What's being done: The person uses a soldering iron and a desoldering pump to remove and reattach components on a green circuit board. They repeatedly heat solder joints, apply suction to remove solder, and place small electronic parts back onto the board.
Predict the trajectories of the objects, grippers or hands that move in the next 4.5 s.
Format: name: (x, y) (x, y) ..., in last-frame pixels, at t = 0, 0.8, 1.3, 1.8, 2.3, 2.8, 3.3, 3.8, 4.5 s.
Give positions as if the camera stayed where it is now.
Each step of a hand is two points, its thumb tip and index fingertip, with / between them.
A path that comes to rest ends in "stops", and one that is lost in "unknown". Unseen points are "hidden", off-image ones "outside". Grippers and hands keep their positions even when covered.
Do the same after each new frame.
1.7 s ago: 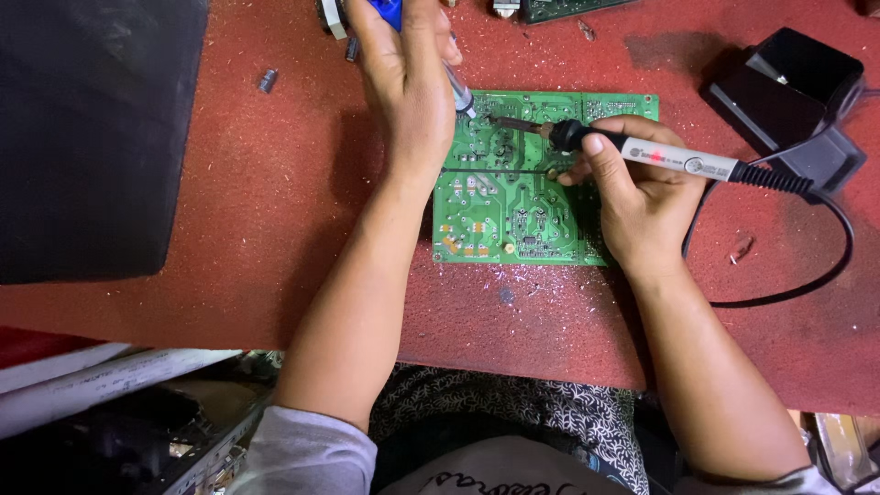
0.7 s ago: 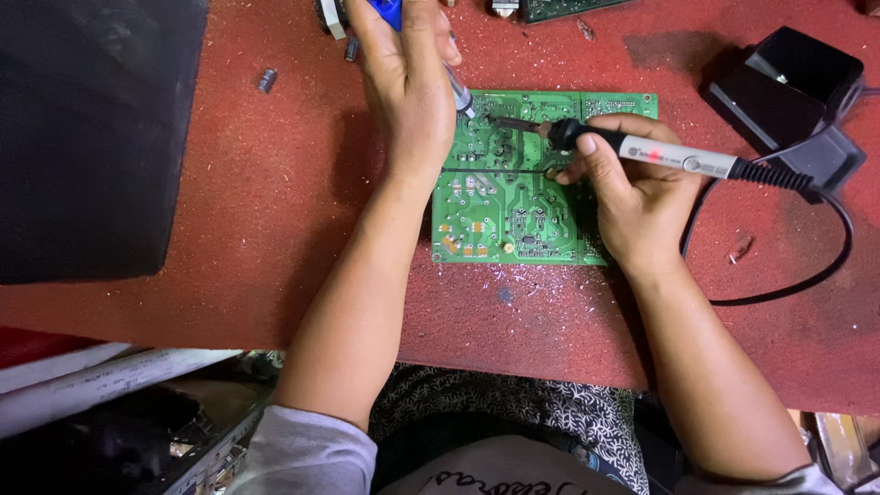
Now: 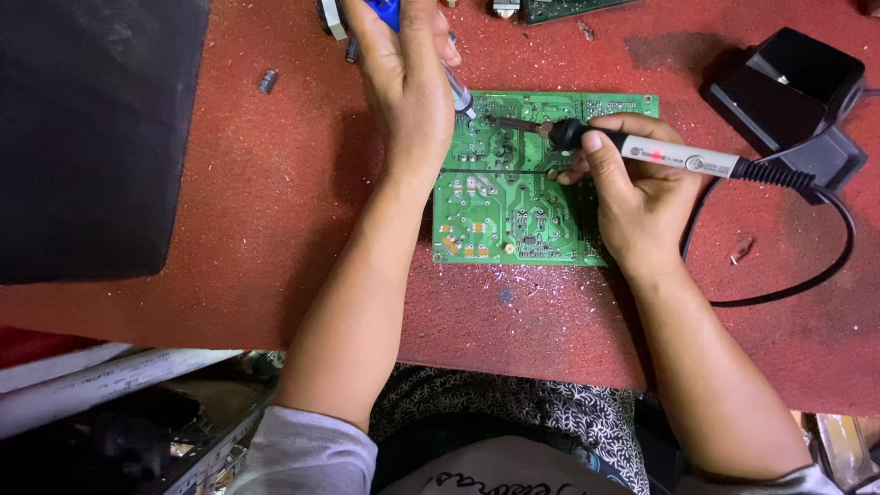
right hand: (589, 132)/(600, 124) (576, 146)/(590, 136) (586, 134)/(597, 128) (591, 132)/(600, 129) (576, 145)/(594, 140) (575, 143)/(587, 137) (584, 133)/(596, 137) (588, 129)/(599, 127) (597, 127)/(608, 127)

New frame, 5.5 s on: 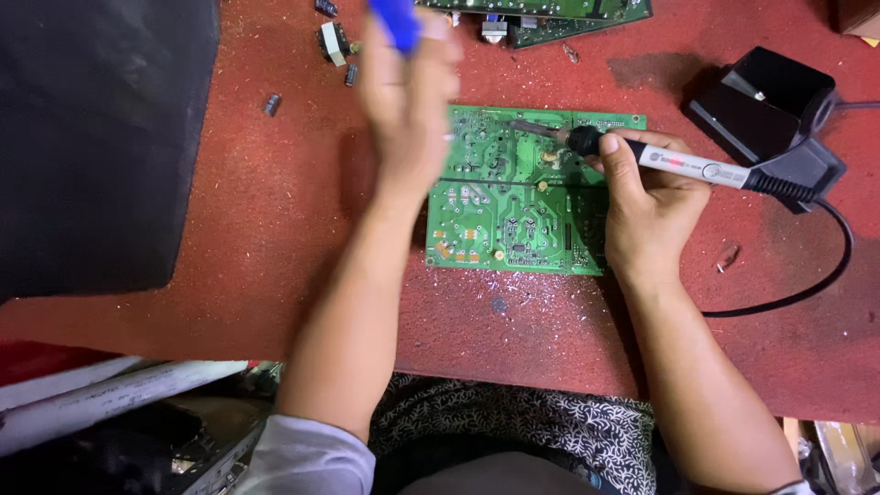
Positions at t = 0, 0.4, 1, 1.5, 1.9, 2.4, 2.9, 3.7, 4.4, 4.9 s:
soldering iron with white and black handle: (661, 159) (646, 160) (644, 159) (644, 161) (640, 159) (638, 159) (634, 164) (635, 163) (634, 163) (631, 169)
blue and silver desoldering pump: (410, 48) (352, 55) (404, 34) (355, 50) (388, 45) stops
left hand: (435, 28)/(435, 26) (309, 11)/(376, 79) (414, 24)/(435, 31) (339, 41)/(368, 43) (377, 36)/(413, 46) (386, 37)/(420, 49) (386, 39)/(417, 49) (386, 36)/(417, 32) (382, 33)/(414, 34) (378, 30)/(408, 27)
right hand: (607, 136)/(617, 137) (593, 142)/(604, 140) (591, 142)/(602, 140) (592, 142)/(602, 140) (588, 141)/(601, 137) (586, 142)/(599, 140) (581, 147)/(589, 143) (583, 146)/(588, 141) (580, 147)/(586, 141) (575, 152)/(586, 143)

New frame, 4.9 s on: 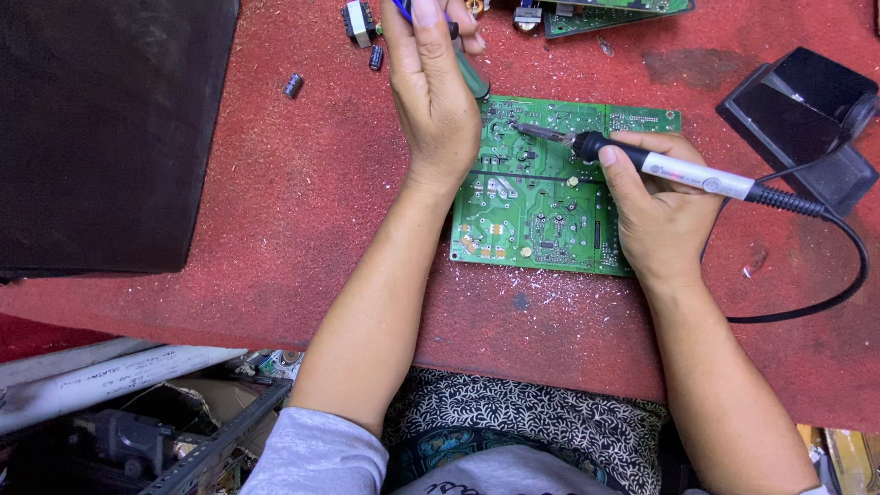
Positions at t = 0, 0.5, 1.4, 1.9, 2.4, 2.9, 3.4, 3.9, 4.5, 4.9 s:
soldering iron with white and black handle: (665, 168) (670, 159) (687, 158) (693, 157) (672, 158) (669, 158) (766, 153) (827, 159) (849, 163) (873, 166)
blue and silver desoldering pump: (432, 28) (417, 32) (447, 37) (495, 40) (428, 28) (442, 35) (404, 23) (440, 28) stops
green circuit board: (565, 184) (565, 184) (565, 184) (565, 184) (565, 184) (565, 184) (565, 184) (598, 142) (624, 104) (628, 96)
left hand: (421, 10)/(450, 8) outside/(410, 3) (409, 6)/(448, 6) (527, 32)/(527, 31) outside (453, 0)/outside outside (478, 39)/(473, 35) (493, 7)/(489, 1) (493, 11)/(487, 3)
right hand: (607, 148)/(619, 139) (612, 140)/(620, 136) (635, 132)/(641, 130) (641, 131)/(647, 125) (617, 137)/(624, 132) (613, 139)/(624, 133) (730, 114)/(755, 92) (779, 127)/(849, 94) (786, 114)/(875, 109) (792, 106)/outside

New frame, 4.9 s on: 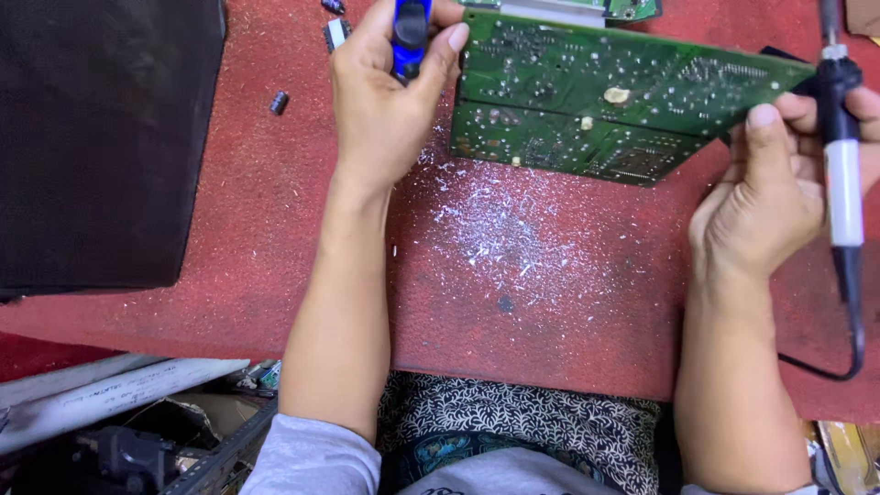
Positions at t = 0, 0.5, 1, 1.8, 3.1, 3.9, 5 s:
soldering iron with white and black handle: (842, 161) (839, 159) (758, 138) (703, 121) (625, 132) (642, 137) (634, 154)
blue and silver desoldering pump: (408, 44) (391, 45) (434, 72) (347, 32) (342, 35) (379, 38) (388, 38)
green circuit board: (600, 102) (585, 146) (545, 181) stops
left hand: (459, 28)/(453, 20) (449, 41)/(437, 27) (437, 109)/(428, 108) outside (344, 23)/outside (383, 26)/outside (395, 29)/outside
right hand: (761, 105)/(857, 105) (752, 108)/(842, 103) (726, 112)/(742, 92) (645, 99)/(652, 104) (573, 114)/(580, 105) (592, 117)/(597, 121) (580, 136)/(585, 129)

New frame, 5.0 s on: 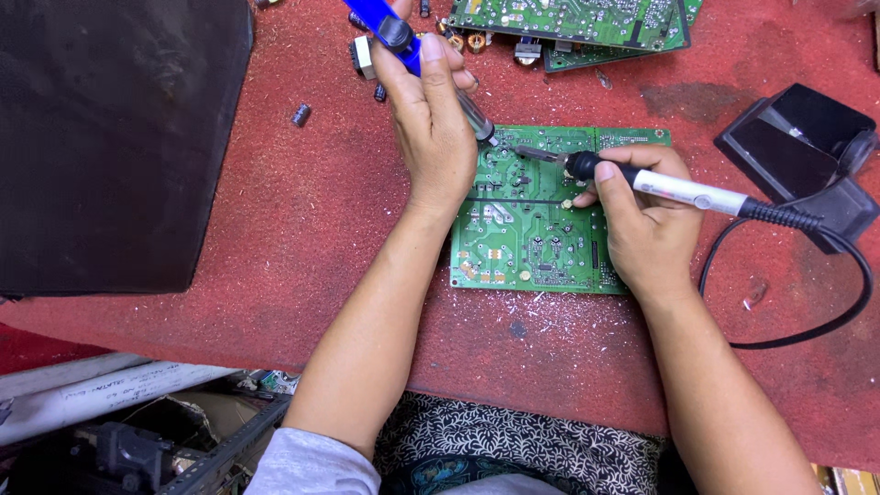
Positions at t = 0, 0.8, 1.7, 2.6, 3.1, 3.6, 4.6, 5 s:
soldering iron with white and black handle: (657, 186) (653, 194) (614, 233) (604, 248) (643, 215) (644, 215) (668, 153) (667, 153)
blue and silver desoldering pump: (415, 58) (416, 56) (417, 57) (418, 59) (421, 58) (422, 58) (434, 52) (434, 52)
left hand: (424, 50)/(405, 15) (429, 47)/(409, 6) (430, 47)/(414, 14) (430, 49)/(410, 13) (434, 49)/(413, 17) (437, 49)/(415, 21) (445, 44)/(451, 33) (446, 43)/(453, 33)
right hand: (603, 164)/(609, 157) (603, 169)/(609, 163) (557, 196)/(584, 190) (554, 209)/(571, 200) (590, 177)/(600, 183) (591, 176)/(601, 184) (608, 138)/(614, 139) (601, 139)/(609, 144)

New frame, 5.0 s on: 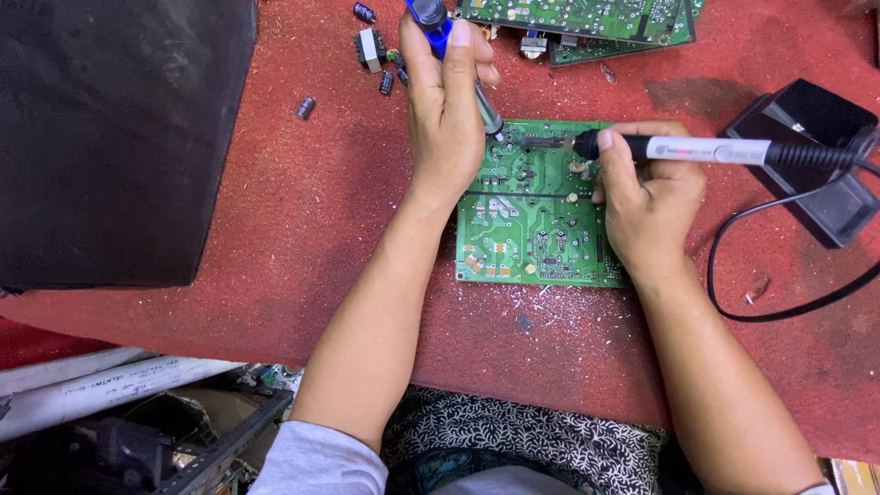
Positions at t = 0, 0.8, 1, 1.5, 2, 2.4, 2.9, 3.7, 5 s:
soldering iron with white and black handle: (672, 147) (679, 150) (681, 145) (675, 153) (677, 154) (678, 154) (669, 158) (685, 154) (747, 149)
right hand: (606, 133)/(614, 138) (614, 130)/(614, 139) (620, 126)/(614, 140) (615, 130)/(615, 141) (620, 130)/(619, 141) (622, 132)/(622, 142) (612, 136)/(612, 142) (630, 132)/(629, 145) (706, 118)/(697, 123)

